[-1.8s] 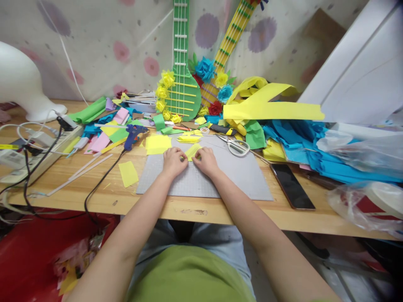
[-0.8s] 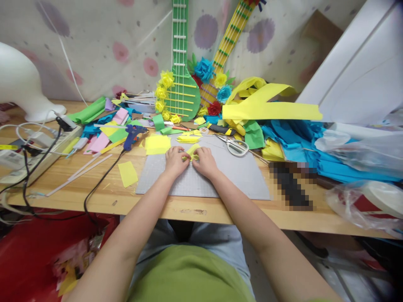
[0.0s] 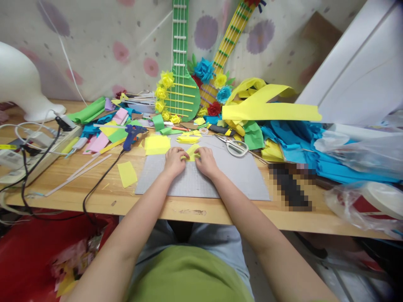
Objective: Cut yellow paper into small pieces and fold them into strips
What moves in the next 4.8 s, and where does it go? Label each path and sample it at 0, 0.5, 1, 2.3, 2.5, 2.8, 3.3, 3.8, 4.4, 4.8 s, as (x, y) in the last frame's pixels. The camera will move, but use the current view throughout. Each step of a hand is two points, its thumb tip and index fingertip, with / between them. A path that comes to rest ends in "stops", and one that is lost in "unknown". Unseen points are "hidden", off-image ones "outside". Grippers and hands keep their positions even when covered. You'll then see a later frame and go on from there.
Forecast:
right hand: (198, 158)/(195, 154) (204, 154)/(202, 148) (196, 159)/(191, 152) (195, 154)/(192, 152) (194, 156)/(192, 151) (194, 157)/(193, 152) (192, 160)/(191, 153) stops

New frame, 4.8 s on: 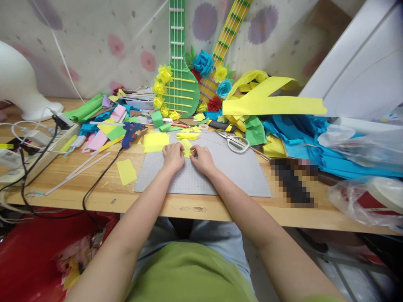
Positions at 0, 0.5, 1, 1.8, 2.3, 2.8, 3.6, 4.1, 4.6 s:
left hand: (180, 154)/(183, 151) (178, 155)/(183, 149) (183, 155)/(186, 149) (183, 157)/(186, 150) (183, 155)/(185, 152) (191, 158)/(191, 157) (184, 158)/(188, 145) (184, 159)/(189, 148) (186, 156)/(186, 145)
right hand: (192, 156)/(189, 151) (198, 151)/(197, 146) (194, 159)/(187, 152) (193, 157)/(189, 152) (197, 153)/(193, 147) (200, 153)/(193, 148) (198, 156)/(193, 150) (195, 156)/(194, 151) (196, 156)/(195, 149)

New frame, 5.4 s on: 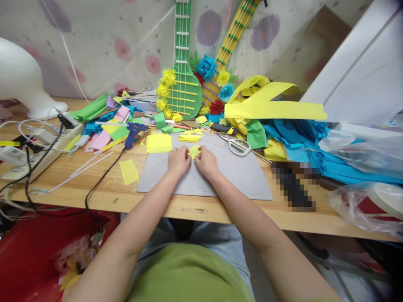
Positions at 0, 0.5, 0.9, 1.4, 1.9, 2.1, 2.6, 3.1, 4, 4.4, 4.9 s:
right hand: (199, 157)/(198, 150) (198, 156)/(197, 152) (199, 157)/(197, 150) (202, 158)/(198, 151) (208, 158)/(203, 150) (206, 158)/(201, 148) (202, 158)/(198, 147) (192, 161)/(190, 147) (200, 155)/(195, 155) (203, 156)/(197, 154) (199, 160)/(191, 154)

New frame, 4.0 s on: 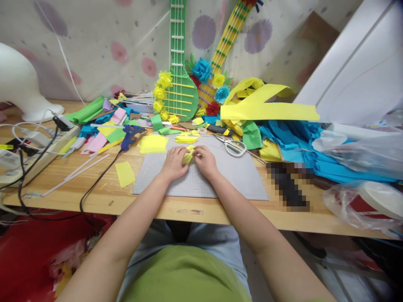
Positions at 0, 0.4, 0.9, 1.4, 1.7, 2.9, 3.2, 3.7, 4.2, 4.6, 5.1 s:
left hand: (188, 162)/(190, 154) (186, 159)/(187, 160) (181, 162)/(187, 152) (179, 160)/(186, 152) (185, 157)/(187, 156) (186, 158)/(184, 159) (186, 158)/(184, 159) (184, 156)/(182, 156) (184, 158)/(183, 158) (184, 159)/(186, 153) (184, 160)/(185, 161)

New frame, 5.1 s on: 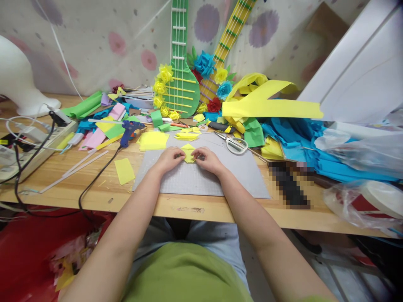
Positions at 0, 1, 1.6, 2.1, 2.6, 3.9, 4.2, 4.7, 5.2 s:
right hand: (198, 160)/(191, 156) (194, 158)/(190, 146) (192, 158)/(187, 149) stops

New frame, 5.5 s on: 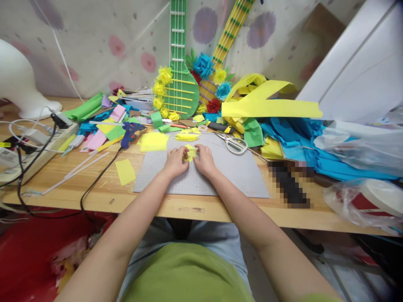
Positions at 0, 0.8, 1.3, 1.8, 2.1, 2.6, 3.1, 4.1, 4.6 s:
left hand: (186, 162)/(189, 153) (181, 158)/(183, 153) (178, 156)/(182, 150) (177, 158)/(184, 150) (177, 159)/(185, 150) (182, 157)/(186, 149) (178, 156)/(181, 148) stops
right hand: (195, 157)/(194, 147) (186, 163)/(184, 151) (185, 162)/(182, 152) (186, 158)/(181, 149) (190, 156)/(185, 147) (193, 156)/(186, 147) (196, 157)/(192, 147) (194, 155)/(194, 145) (193, 154)/(194, 145)

